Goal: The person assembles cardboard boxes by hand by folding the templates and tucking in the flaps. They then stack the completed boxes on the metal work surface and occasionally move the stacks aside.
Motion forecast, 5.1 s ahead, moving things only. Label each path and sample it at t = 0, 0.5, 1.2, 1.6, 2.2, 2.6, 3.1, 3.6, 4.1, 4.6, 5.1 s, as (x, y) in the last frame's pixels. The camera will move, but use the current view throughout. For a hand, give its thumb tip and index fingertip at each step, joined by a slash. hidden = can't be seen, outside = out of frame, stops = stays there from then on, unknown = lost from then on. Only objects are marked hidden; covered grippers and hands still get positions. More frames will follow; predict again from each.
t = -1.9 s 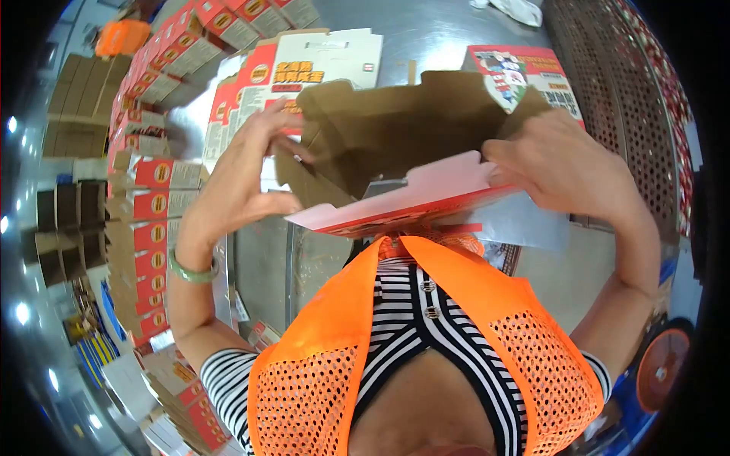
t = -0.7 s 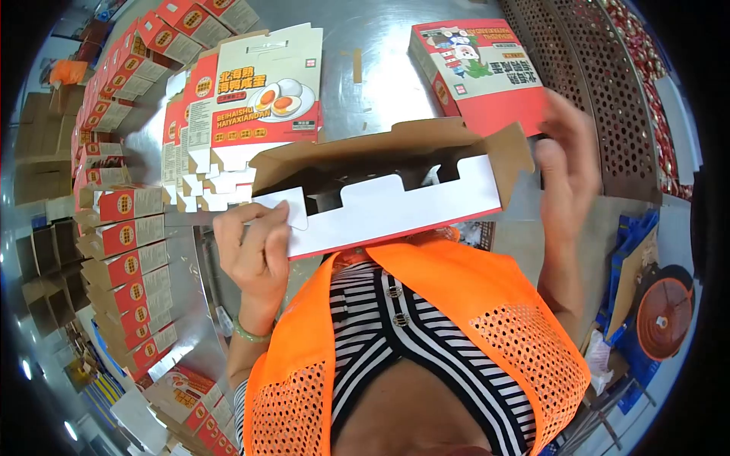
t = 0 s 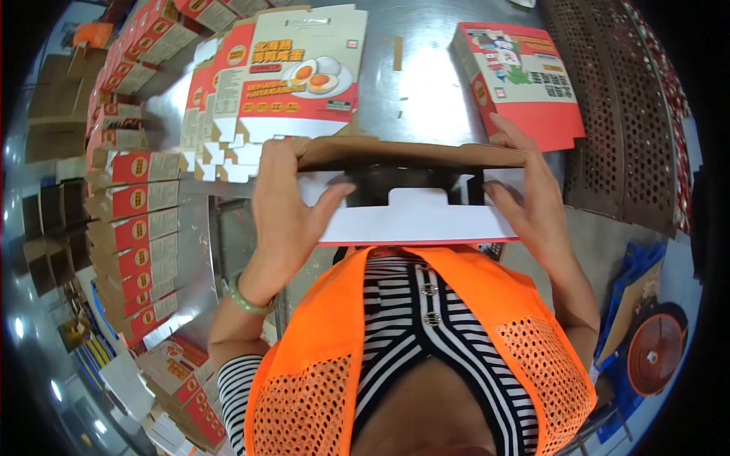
red and cream printed cardboard box: (413, 194) (416, 183) (427, 151) (445, 98) (528, 64) (538, 65) stops
red and cream printed cardboard box: (293, 80) (293, 80) (293, 80) (293, 80) (293, 80) (273, 64) (287, 29) (389, 112) (279, 174) (300, 115) (281, 157)
left hand: (336, 183)/(307, 149) (356, 201)/(343, 171) (338, 246)/(301, 135) (325, 123)/(298, 100) (462, 85)/(434, 70) (238, 119)/(224, 118) (242, 153)/(233, 131) (255, 145)/(249, 137) (226, 172)/(221, 145) (299, 207)/(261, 165) (238, 197)/(230, 184)
right hand: (493, 187)/(498, 127) (506, 183)/(494, 159) (541, 144)/(500, 110) (536, 167)/(528, 128) (569, 80)/(581, 66) (343, 84)/(358, 76) (451, 89)/(438, 79) (547, 135)/(555, 93) (410, 136)/(406, 125) (469, 130)/(456, 127) (422, 148)/(436, 135)

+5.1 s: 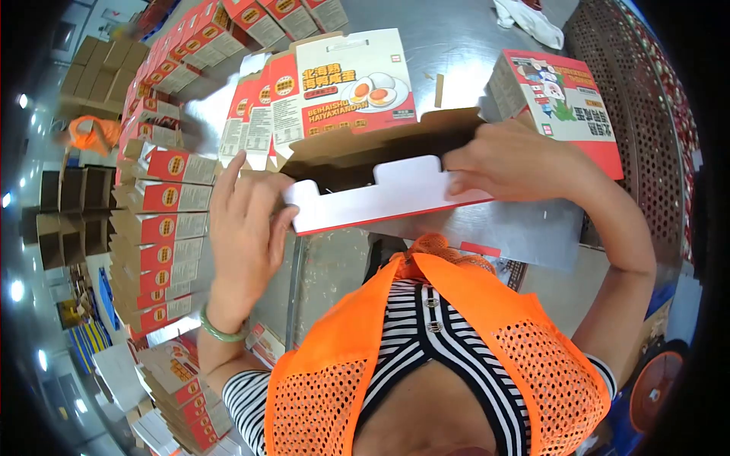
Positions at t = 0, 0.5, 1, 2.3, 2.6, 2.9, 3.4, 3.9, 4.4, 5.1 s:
red and cream printed cardboard box: (565, 105) (565, 105) (565, 105) (565, 105) (565, 105) (565, 105) (565, 105) (565, 105) (565, 105) (572, 162)
red and cream printed cardboard box: (388, 173) (356, 154) (353, 179) (377, 159) (412, 178) (465, 184) (591, 87) (585, 107) (598, 120) (594, 101)
left hand: (297, 208)/(293, 194) (303, 197)/(302, 189) (301, 187)/(287, 167) (305, 151)/(295, 104) (295, 211)/(269, 163) (316, 225)/(291, 165) outside (520, 78)/(523, 100) (533, 73)/(531, 91) (536, 90)/(541, 107)
right hand: (468, 183)/(479, 172) (463, 159)/(467, 147) (476, 129)/(477, 83) (469, 124)/(456, 98) (519, 128)/(492, 118) (507, 126)/(489, 123) (641, 116)/(634, 77) (620, 130)/(626, 110) (631, 162)/(643, 155) (646, 170)/(656, 168)

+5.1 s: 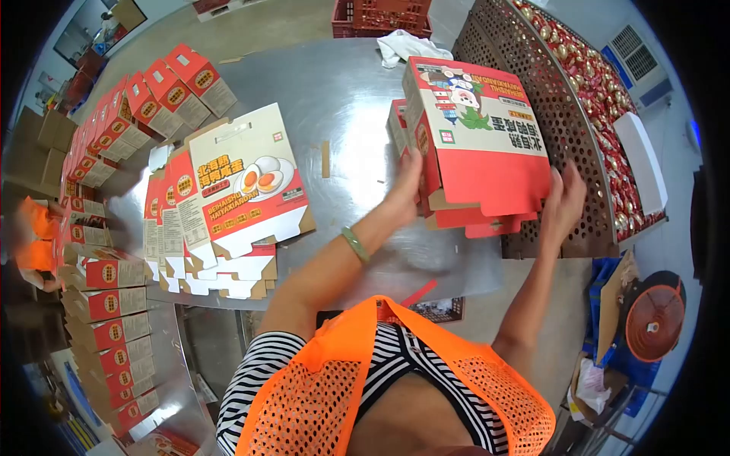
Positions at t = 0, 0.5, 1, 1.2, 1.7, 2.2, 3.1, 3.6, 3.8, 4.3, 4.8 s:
red and cream printed cardboard box: (456, 211) (459, 197) (452, 195) (454, 197) (456, 192) (486, 265) stops
red and cream printed cardboard box: (240, 185) (240, 185) (240, 185) (240, 185) (240, 185) (240, 185) (263, 241) (289, 301) (282, 319) (314, 315) (259, 339)
red and cream printed cardboard box: (401, 137) (445, 201) (441, 202) (443, 204) (440, 198) (407, 174) stops
left hand: (413, 140)/(427, 151) (444, 85)/(421, 53) (438, 91)/(418, 63) (434, 84)/(414, 56) unknown
right hand: (554, 177)/(566, 168) (486, 210)/(479, 198) (483, 207)/(481, 193) (482, 195)/(482, 187) (481, 194)/(483, 187) (419, 220)/(413, 215) (387, 204)/(369, 203) (389, 265)/(372, 245) (319, 291)/(296, 281) (336, 301)/(318, 302) (362, 300)/(357, 297)

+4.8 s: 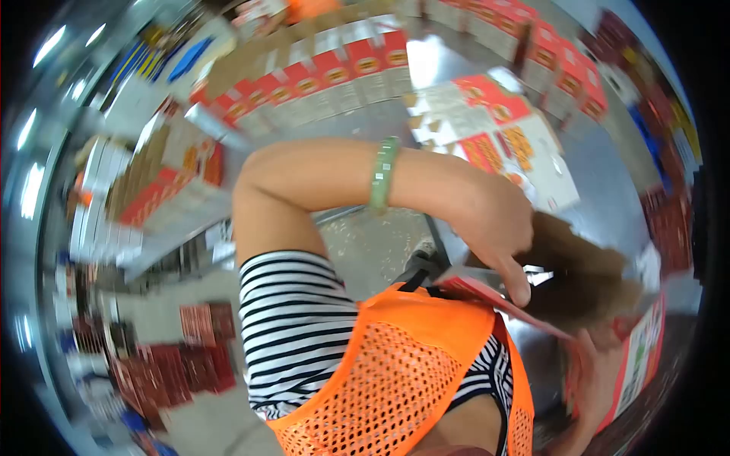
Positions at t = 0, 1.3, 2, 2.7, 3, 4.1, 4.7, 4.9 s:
red and cream printed cardboard box: (547, 285) (526, 247) (490, 252) (507, 240) (534, 263) (551, 299) (547, 299) (555, 295)
left hand: (515, 308)/(491, 253) (486, 270)/(495, 245) (452, 241)/(471, 199) (438, 255)/(444, 228) (441, 298)/(485, 256) (500, 304)/(514, 259) (524, 239)/(529, 185) (521, 235)/(529, 225)
right hand: (572, 345)/(577, 341) (542, 280)/(544, 275) (462, 201)/(452, 199) (542, 298)/(549, 293) (569, 268)/(583, 255) (566, 342)/(577, 330) (574, 344)/(597, 321) (576, 342)/(603, 311)

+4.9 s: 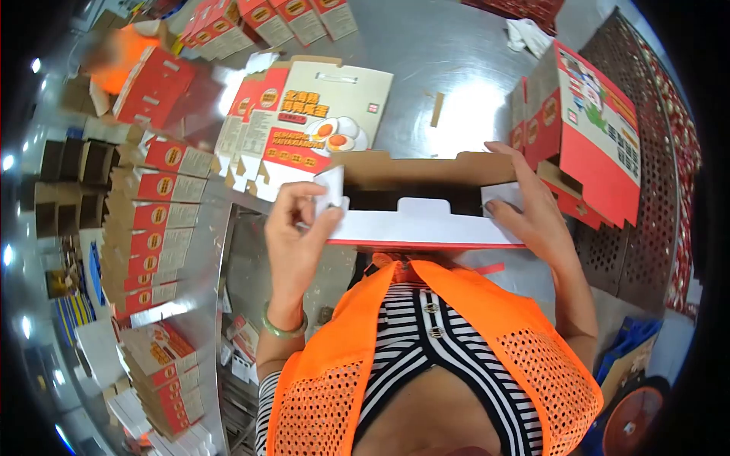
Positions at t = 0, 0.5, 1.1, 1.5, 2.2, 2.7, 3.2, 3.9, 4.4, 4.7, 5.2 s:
red and cream printed cardboard box: (416, 203) (425, 201) (439, 227) (434, 213) (608, 146) (612, 129) stops
red and cream printed cardboard box: (319, 120) (319, 120) (319, 120) (319, 120) (319, 120) (319, 120) (323, 134) (386, 206) (371, 214) (390, 192) (368, 194)
left hand: (317, 208)/(315, 191) (359, 196)/(344, 160) (370, 219)/(366, 200) (369, 197)/(375, 139) (576, 87)/(570, 67) (482, 100)/(469, 76) (271, 179)/(255, 158) (270, 182)/(283, 174) (311, 237)/(352, 218) (321, 225)/(337, 192) (263, 234)/(255, 211)
right hand: (498, 207)/(494, 148) (501, 208)/(489, 162) (488, 230)/(483, 191) (492, 219)/(495, 170) unknown

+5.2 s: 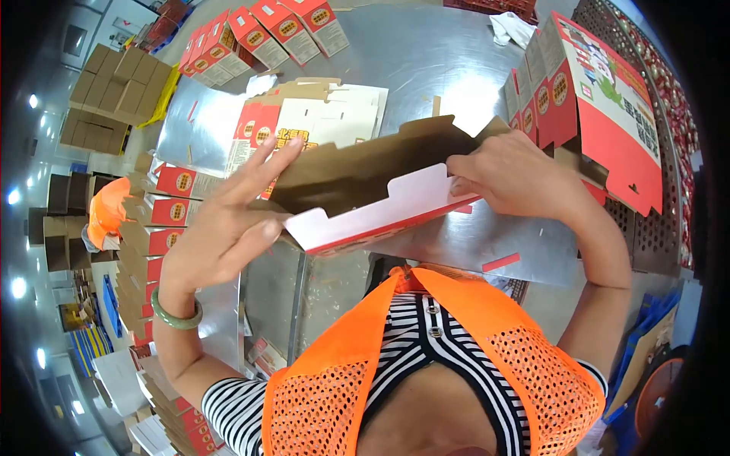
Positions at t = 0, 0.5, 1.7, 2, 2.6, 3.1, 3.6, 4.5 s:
red and cream printed cardboard box: (382, 188) (343, 171) (365, 177) (364, 181) (361, 186) (432, 91) (631, 86) (614, 85)
red and cream printed cardboard box: (317, 125) (317, 125) (317, 125) (317, 125) (317, 125) (317, 125) (317, 125) (347, 179)
left hand: (286, 237)/(276, 218) (291, 210)/(277, 206) (305, 182)/(294, 157) (323, 192)/(317, 168) (315, 215)/(261, 149) (256, 129)/(279, 108) (590, 57)/(563, 35) (236, 216)/(237, 162)
right hand: (469, 184)/(474, 177) (394, 170)/(391, 153) (442, 164)/(423, 103) (440, 169)/(423, 142) (445, 125)/(440, 114) (520, 208)/(565, 106) unknown

